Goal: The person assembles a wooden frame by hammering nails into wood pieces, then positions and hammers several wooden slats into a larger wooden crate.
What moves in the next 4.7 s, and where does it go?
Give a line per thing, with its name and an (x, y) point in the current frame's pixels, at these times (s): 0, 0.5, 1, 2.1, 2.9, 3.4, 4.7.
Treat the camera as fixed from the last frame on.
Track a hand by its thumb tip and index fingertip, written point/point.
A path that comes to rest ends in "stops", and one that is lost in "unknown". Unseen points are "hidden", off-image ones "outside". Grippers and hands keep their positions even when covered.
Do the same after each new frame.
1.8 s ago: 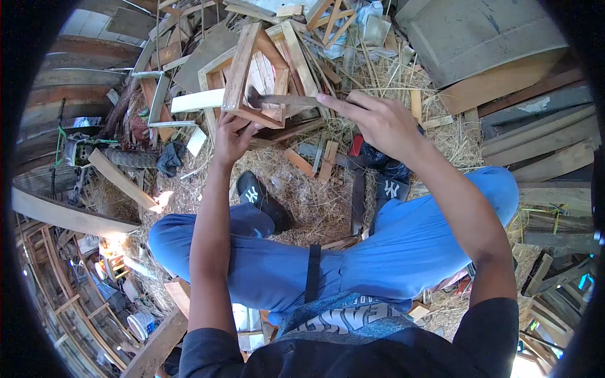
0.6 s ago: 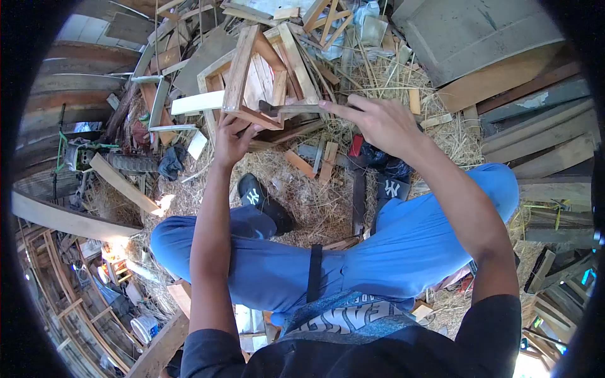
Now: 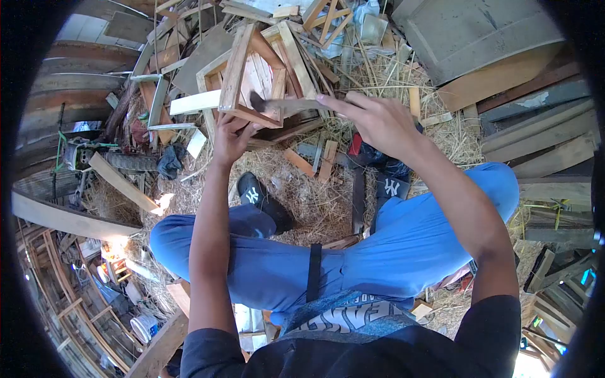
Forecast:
wooden-handled hammer: (312, 104) (315, 110) (316, 110) (314, 114) (325, 89) (327, 94) (323, 94)
right hand: (359, 110)/(319, 97) (362, 113)/(323, 99) (362, 116)/(324, 101) (360, 116)/(320, 102) (350, 101)/(333, 78) (354, 103)/(335, 84) (337, 91)/(322, 83)

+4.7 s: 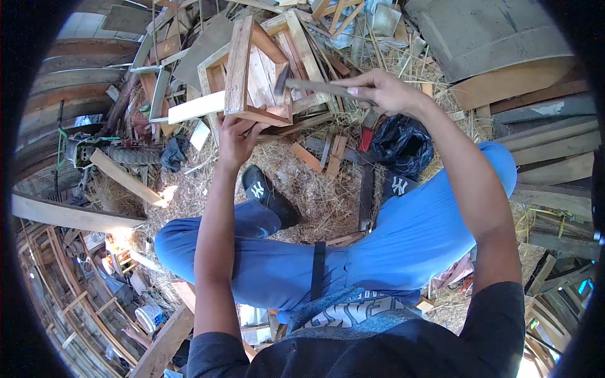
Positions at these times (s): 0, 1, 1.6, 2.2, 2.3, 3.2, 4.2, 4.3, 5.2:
wooden-handled hammer: (333, 89) (335, 90) (335, 104) (356, 78) (343, 73) (328, 82) (334, 75) (342, 70) (304, 146)
small wooden frame with a pale leg: (253, 76) (255, 78) (254, 84) (261, 74) (259, 73) (268, 64) (260, 82) stops
short orange-brown wooden slat: hidden hidden hidden (273, 110) (271, 109) (278, 116) (253, 142) (257, 149) (263, 144)
left hand: (266, 125)/(263, 110) (261, 123)/(259, 108) (260, 125)/(264, 115) (269, 117)/(265, 101) (270, 118)/(265, 103) (271, 122)/(270, 109) (248, 152)/(248, 126) (254, 155)/(257, 127) (255, 134)/(267, 130)
right hand: (349, 86)/(332, 76) (350, 92)/(332, 81) (351, 104)/(332, 98) (331, 94)/(345, 87) (310, 96)/(326, 79) (298, 79)/(304, 72) (323, 62)/(322, 71) (337, 63)/(335, 63) (326, 159)/(299, 134)

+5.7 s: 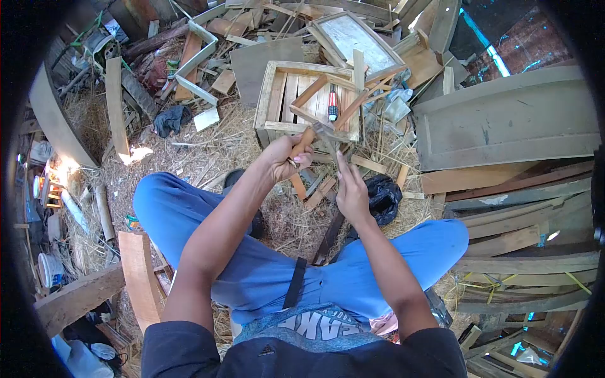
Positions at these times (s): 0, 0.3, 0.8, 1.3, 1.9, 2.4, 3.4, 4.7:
wooden-handled hammer: (337, 158) (337, 158) (363, 153) (369, 154) (357, 127) (354, 128) (348, 132) hidden
small wooden frame with a pale leg: (329, 102) (329, 100) (331, 102) (332, 102) (330, 101) (330, 101) (314, 104) (329, 104)
short orange-brown wooden slat: (302, 145) (301, 144) (302, 145) (306, 142) (288, 136) (286, 137) (308, 150) (322, 138)
left hand: (301, 136)/(312, 139) (300, 136)/(312, 138) (298, 136)/(311, 134) (299, 133)/(314, 133) (284, 126)/(290, 121) (280, 127)/(287, 122) (311, 140)/(314, 138) (317, 137)/(318, 129)
right hand: (343, 173)/(342, 149) (341, 175)/(338, 151) (363, 161)/(369, 145) (366, 158)/(371, 147) (344, 115)/(349, 122) (341, 115)/(350, 117) (333, 124)/(338, 114) (336, 133)/(338, 124)

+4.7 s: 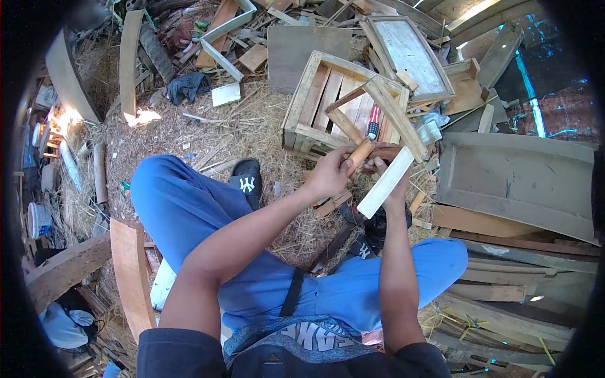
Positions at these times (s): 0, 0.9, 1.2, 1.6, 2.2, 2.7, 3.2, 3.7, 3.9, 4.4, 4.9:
wooden-handled hammer: hidden (382, 179) (378, 183) (391, 182) (408, 186) (387, 175) (394, 177) (415, 187) (395, 182) (384, 173) (393, 188)
small wooden frame with a pale leg: (374, 123) (381, 119) (387, 124) (386, 124) (375, 118) (376, 115) (375, 117) (373, 114) (373, 115) (375, 113) (367, 116)
short orange-brown wooden slat: (356, 158) (354, 157) (356, 156) (353, 153) (343, 146) hidden hidden hidden hidden hidden hidden
left hand: (352, 157)/(354, 147) (347, 155)/(351, 144) (343, 155)/(350, 144) (350, 158)/(356, 145) (345, 154)/(348, 146) (345, 152)/(349, 144) (343, 151)/(351, 142) (342, 151)/(349, 141) (343, 150)/(350, 142) (344, 151)/(351, 141) (339, 152)/(340, 145)
right hand: (374, 158)/(377, 148) (371, 159)/(378, 153) (366, 164)/(374, 160) (379, 170)/(385, 162) (401, 173)/(404, 170) (374, 164)/(380, 163) (384, 166)/(384, 166) (418, 174)/(410, 175) (387, 172)/(391, 168) (374, 165)/(383, 158) (386, 177)/(394, 170)

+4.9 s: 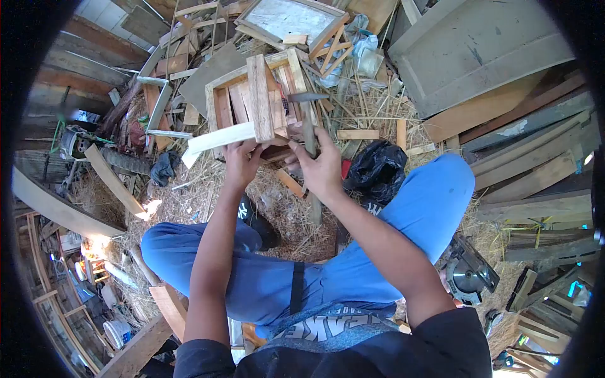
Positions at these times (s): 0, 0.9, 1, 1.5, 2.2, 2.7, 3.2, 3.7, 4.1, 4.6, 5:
wooden-handled hammer: (310, 144) (323, 136) (322, 135) (318, 135) (321, 136) (320, 130) stops
right hand: (292, 141)/(299, 129) (339, 147)/(310, 123) (336, 147)/(308, 124) (337, 151)/(305, 124) (337, 147)/(305, 121) (337, 144)/(305, 118) (334, 148)/(302, 126) (334, 146)/(302, 122) (334, 149)/(301, 125) (336, 146)/(300, 127) (332, 141)/(307, 117)

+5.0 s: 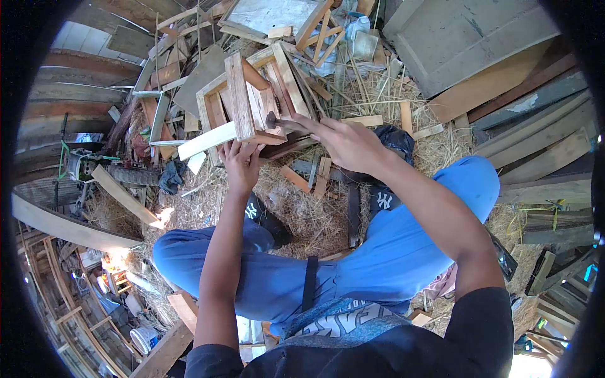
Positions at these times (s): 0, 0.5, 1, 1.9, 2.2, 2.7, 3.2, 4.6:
wooden-handled hammer: (308, 130) (319, 119) (304, 100) (270, 71) (270, 80) (285, 64) (321, 68) (322, 150)
small wooden frame with a pale leg: (251, 100) (252, 99) (252, 99) (255, 105) (248, 115) (251, 108) (266, 65) (260, 85)
short orange-brown wooden slat: hidden hidden hidden (246, 145) (249, 137) (247, 132) (221, 132) (275, 134)
left hand: (258, 146)/(257, 141) (259, 145)/(256, 136) (260, 144)/(258, 137) (256, 145)/(255, 135) (250, 149)/(257, 137) (244, 141)/(242, 125) (218, 138)/(211, 129) (266, 139)/(266, 133)
right hand: (326, 138)/(295, 116) (318, 123)/(317, 110) (284, 106)/(293, 101) (254, 80)/(248, 56) (257, 89)/(249, 64) (270, 69)/(272, 50) (306, 37)/(315, 30) (320, 143)/(297, 124)

